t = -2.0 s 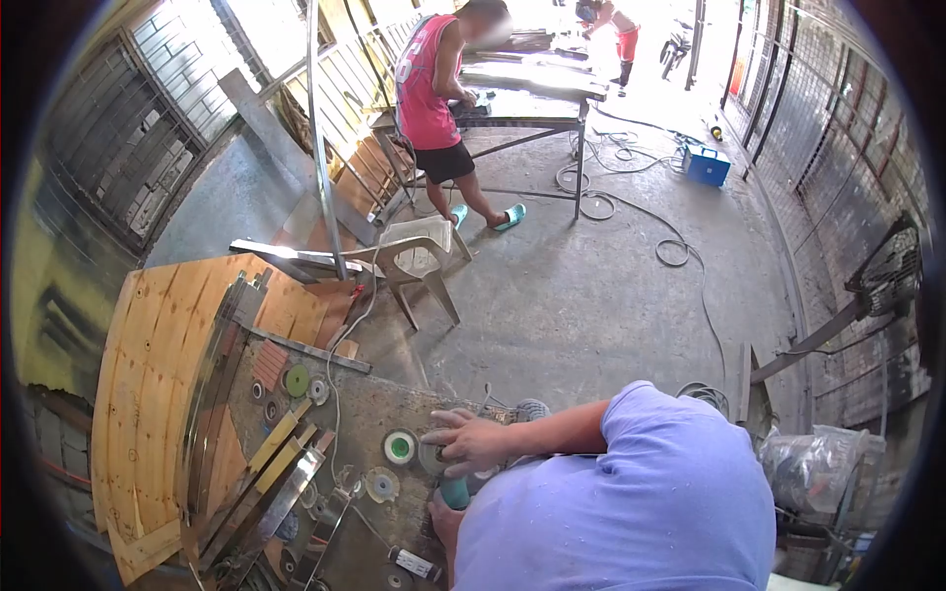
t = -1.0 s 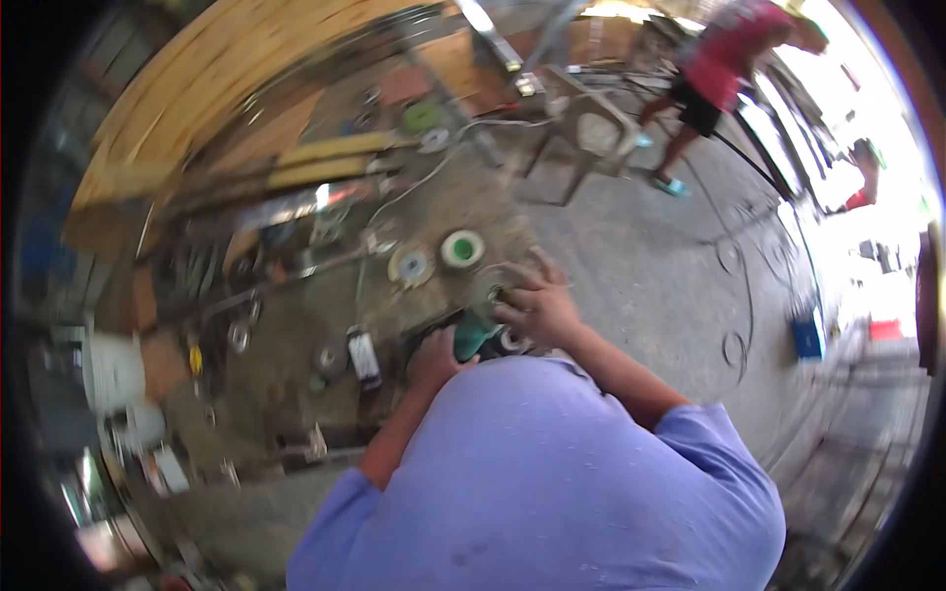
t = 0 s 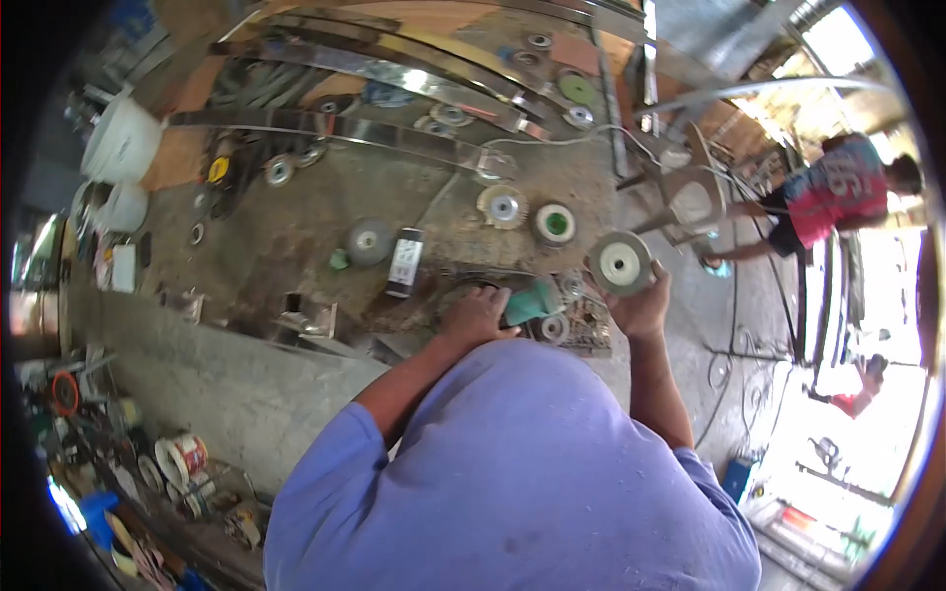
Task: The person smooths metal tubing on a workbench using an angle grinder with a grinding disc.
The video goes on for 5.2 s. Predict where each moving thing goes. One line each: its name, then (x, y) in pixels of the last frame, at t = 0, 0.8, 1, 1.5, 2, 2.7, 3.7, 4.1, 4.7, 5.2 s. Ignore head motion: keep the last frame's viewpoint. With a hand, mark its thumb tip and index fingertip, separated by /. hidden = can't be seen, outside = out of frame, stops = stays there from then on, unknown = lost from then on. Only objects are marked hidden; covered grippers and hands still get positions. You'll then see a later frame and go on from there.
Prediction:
teal and black angle grinder: (520, 306) (523, 305) (528, 303) (532, 300) (534, 301) (536, 302) (560, 293) (557, 296) (552, 294) (547, 297)
grey grinding disc with white center: (621, 264) (605, 257) stops
white and green polishing wheel: (554, 223) (554, 222) (562, 216) (579, 285) (584, 284) (582, 283) (586, 286) (581, 282) (586, 286) (583, 291)
left hand: (516, 334)/(503, 291) (519, 333)/(507, 289) (520, 328)/(513, 287) (525, 321)/(518, 283) (528, 322)/(518, 286) (541, 322)/(528, 280) (569, 315)/(572, 268) (569, 315)/(578, 275) (560, 313)/(564, 267) (556, 319)/(558, 261)
right hand: (596, 279)/(615, 243) (562, 220)/(573, 209) (572, 213)/(582, 209) (596, 281)/(591, 289) (598, 283)/(603, 270) (587, 299)/(585, 290) (581, 292)/(582, 286) (580, 304)/(583, 290) (586, 302)/(589, 296) (586, 301)/(589, 296)

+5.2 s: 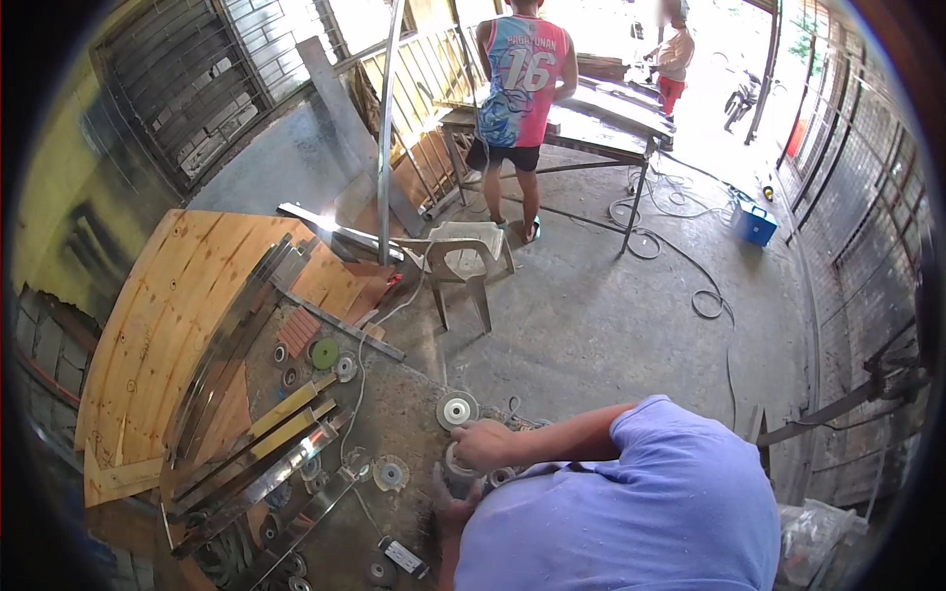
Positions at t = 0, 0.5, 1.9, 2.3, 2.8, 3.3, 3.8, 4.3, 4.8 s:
teal and black angle grinder: (458, 485) (459, 485) (455, 501) (454, 509) (447, 512) (403, 578) (436, 559) stops
white and green polishing wheel: (461, 458) (460, 455) (455, 464) (445, 472) (435, 478) (357, 539) (391, 523) (399, 512) (396, 513)
left hand: (479, 484)/(434, 465) (484, 485)/(436, 462) (465, 506)/(440, 496) (434, 545)/(428, 544) (440, 546)/(425, 540) (392, 556)/(375, 513) (403, 541)/(417, 503) (402, 537)/(407, 501) (402, 535)/(405, 502)
right hand: (468, 462)/(467, 455) (471, 477)/(477, 467) (464, 485)/(435, 451) (456, 488)/(422, 463) (445, 492)/(412, 468) (388, 562)/(321, 532) (429, 530)/(354, 500) (421, 526)/(397, 503) (429, 542)/(377, 492)

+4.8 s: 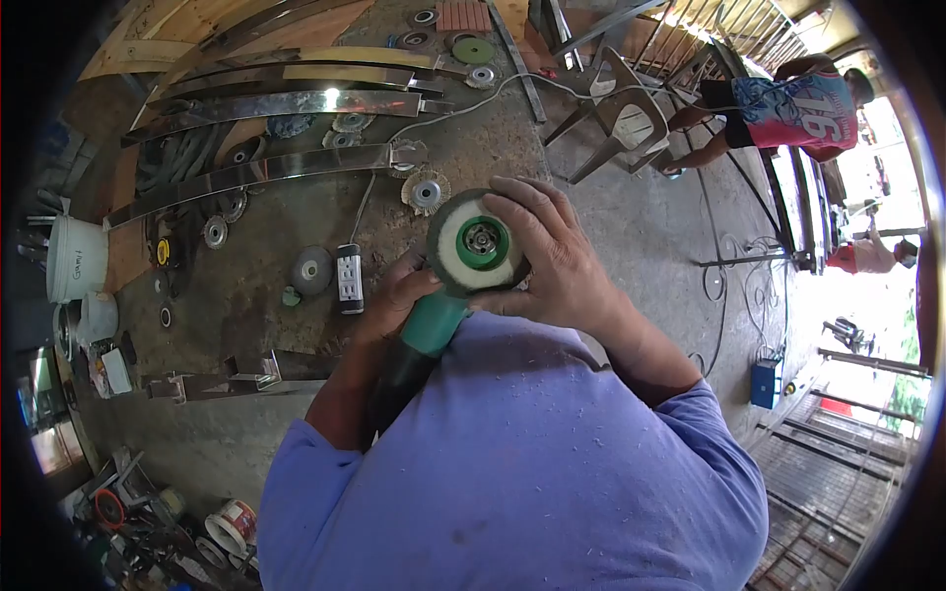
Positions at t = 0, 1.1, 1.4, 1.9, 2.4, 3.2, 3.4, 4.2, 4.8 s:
teal and black angle grinder: (433, 322) (436, 324) (437, 325) (437, 327) (439, 331) (440, 348) (437, 364) (492, 404) (667, 436)
white and green polishing wheel: (480, 242) (488, 246) (488, 250) (492, 249) (504, 258) (531, 300) (551, 365) (444, 326) (695, 377)
left hand: (438, 270)/(458, 235) (444, 277)/(464, 238) (443, 279)/(459, 239) (449, 281)/(453, 238) (454, 288)/(461, 240) (461, 320)/(456, 249) (471, 334)/(466, 258) (490, 397)/(492, 298) (636, 497)/(631, 452)
right hand: (474, 309)/(490, 198) (480, 312)/(495, 239) (484, 310)/(502, 242) (484, 318)/(508, 201) (511, 275)/(527, 207) (538, 345)/(538, 268) (537, 405)/(540, 329) (631, 356)/(559, 295) (704, 441)/(670, 397)

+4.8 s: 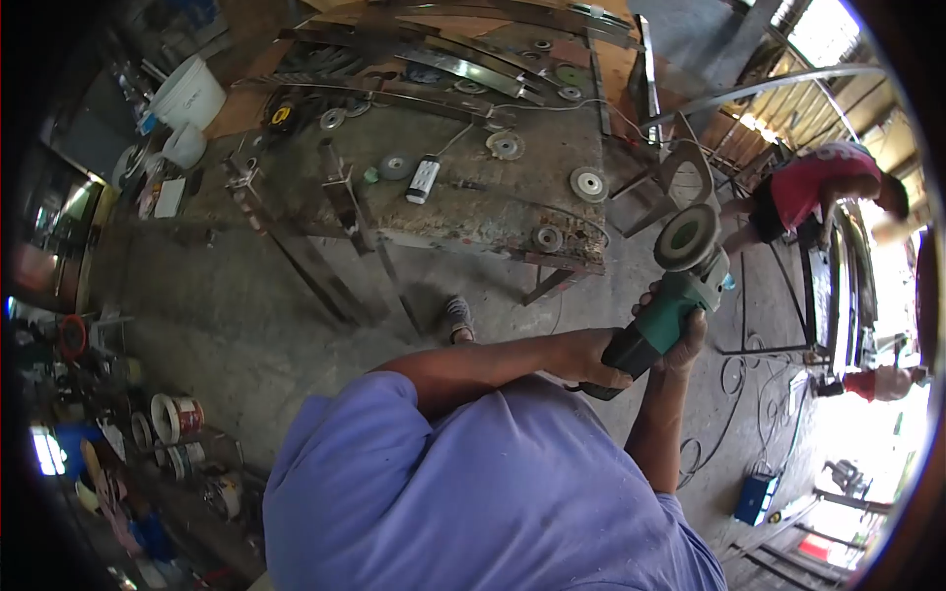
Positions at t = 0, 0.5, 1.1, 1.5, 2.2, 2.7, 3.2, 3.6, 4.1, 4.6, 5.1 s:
teal and black angle grinder: (665, 315) (620, 259) (597, 203) (608, 221) (651, 262) (650, 267) (651, 271) (644, 280) (639, 270) (605, 268) (607, 275)
white and green polishing wheel: (686, 236) (617, 182) (600, 141) (610, 159) (666, 189) (664, 198) (664, 199) (648, 203) (643, 197) (585, 194) (591, 200)
green polishing compound block: (371, 174) (371, 174) (371, 174) (371, 174) (368, 169) (427, 179) (497, 194) (497, 194) (479, 186) (551, 179) (566, 189)
black power plug with cord: (464, 185) (459, 178) (429, 142) (429, 141) (450, 164) (450, 166) (464, 165) (476, 164) (493, 163) stops
left hand: (628, 386)/(627, 358) (492, 194)/(494, 185) (428, 130)/(420, 133) (434, 137)/(424, 141) (400, 160)/(386, 149) (444, 157)/(440, 150) (475, 177)/(471, 164) (483, 175)/(476, 167) (504, 206)/(495, 194) (544, 178)/(546, 168) (566, 193)/(563, 187)
right hand: (703, 315)/(667, 276) (634, 239)/(618, 225) (608, 179)/(601, 184) (621, 198)/(613, 200) (668, 238)/(658, 232) (666, 244)/(677, 237) (666, 248)/(675, 240) (650, 255)/(682, 249) (645, 240)/(674, 238) (591, 243)/(634, 229) (594, 248)/(639, 237)

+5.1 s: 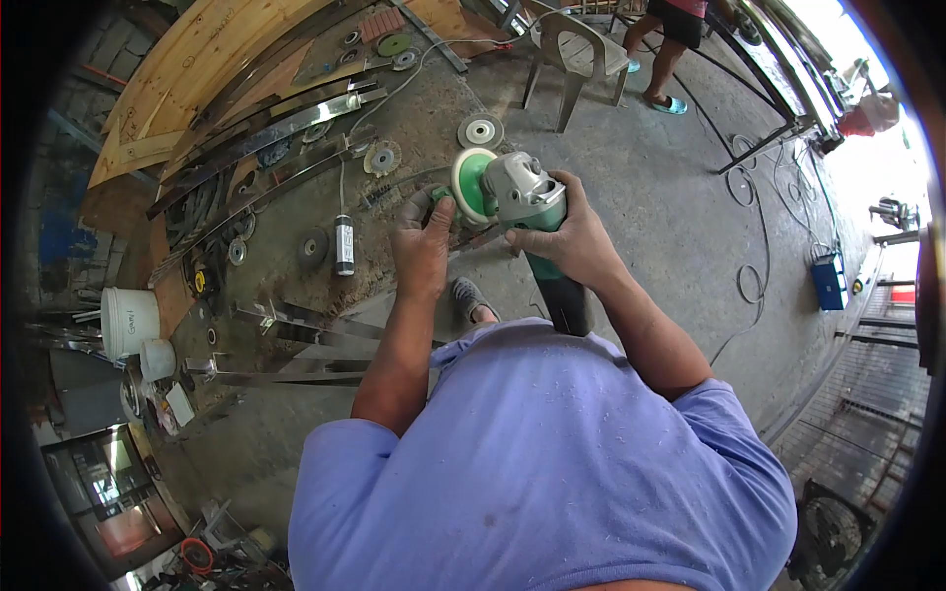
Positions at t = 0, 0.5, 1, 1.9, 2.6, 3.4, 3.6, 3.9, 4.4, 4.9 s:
teal and black angle grinder: (544, 248) (552, 252) (576, 237) (608, 228) (606, 236) (586, 237) (581, 241) (584, 243) (605, 256) (409, 318)
white and green polishing wheel: (475, 185) (483, 188) (521, 175) (588, 144) (595, 153) (555, 151) (535, 162) (538, 158) (558, 172) (352, 315)
green polishing compound block: (440, 197) (443, 181) (457, 228) (419, 238) stops
black power plug with cord: (377, 195) (377, 195) (377, 195) (364, 193) (326, 225) (324, 238) (326, 230) (327, 230) (338, 242) (338, 242)
left hand: (445, 199)/(441, 188) (450, 184)/(446, 175) (450, 214)/(440, 207) (389, 196)/(383, 190) (332, 215)/(324, 221) (315, 245)/(304, 239) (317, 240)/(306, 240) (317, 234)/(307, 238) (355, 289)/(332, 295) (325, 311)/(309, 315)
right hand: (509, 239)/(553, 177) (515, 243)/(560, 181) (598, 210)/(542, 196) (647, 201)/(590, 186) (642, 214)/(596, 196) (584, 209)/(580, 196) (565, 216)/(598, 183) (568, 216)/(601, 177) (591, 233)/(608, 189) (395, 347)/(376, 251)

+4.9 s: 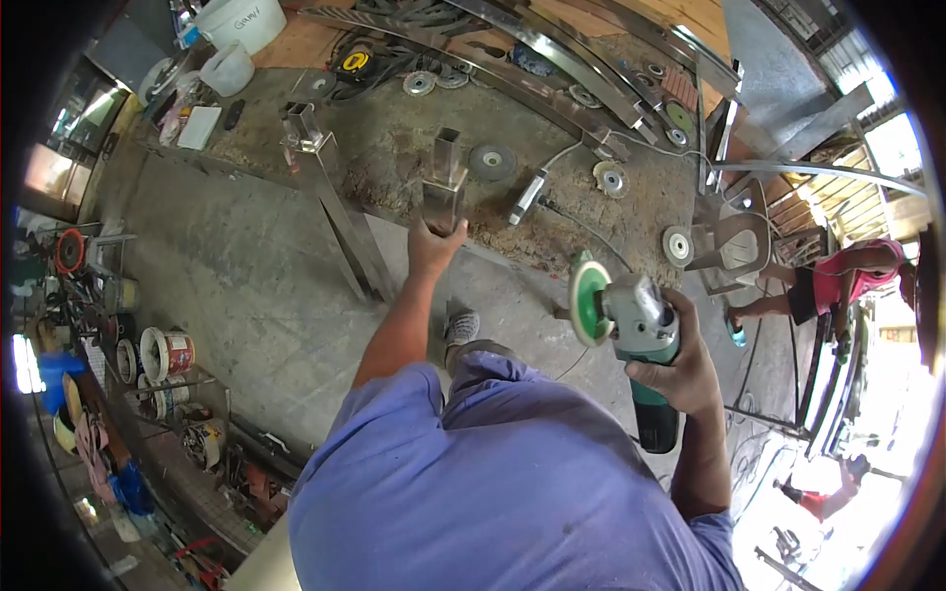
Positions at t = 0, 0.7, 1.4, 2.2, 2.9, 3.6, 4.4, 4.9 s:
teal and black angle grinder: (650, 362) (469, 176) (486, 177) (556, 235) (517, 184) (481, 182) (517, 195) (660, 286)
white and green polishing wheel: (590, 301) (409, 185) (424, 188) (488, 222) (449, 197) (425, 198) (444, 201) (601, 236)
left hand: (464, 225)/(440, 209) (468, 242)/(443, 205) (472, 246)/(438, 199) (458, 247)/(445, 214) (468, 240)/(441, 197) (470, 243)/(439, 194) (465, 237)/(447, 204) (461, 239)/(423, 208)
right hand: (624, 372)/(661, 290) (439, 213)/(462, 141) (461, 216)/(473, 144) (528, 268)/(549, 191) (495, 228)/(501, 152) (471, 233)/(473, 147) (496, 229)/(495, 156) (642, 280)/(660, 224)

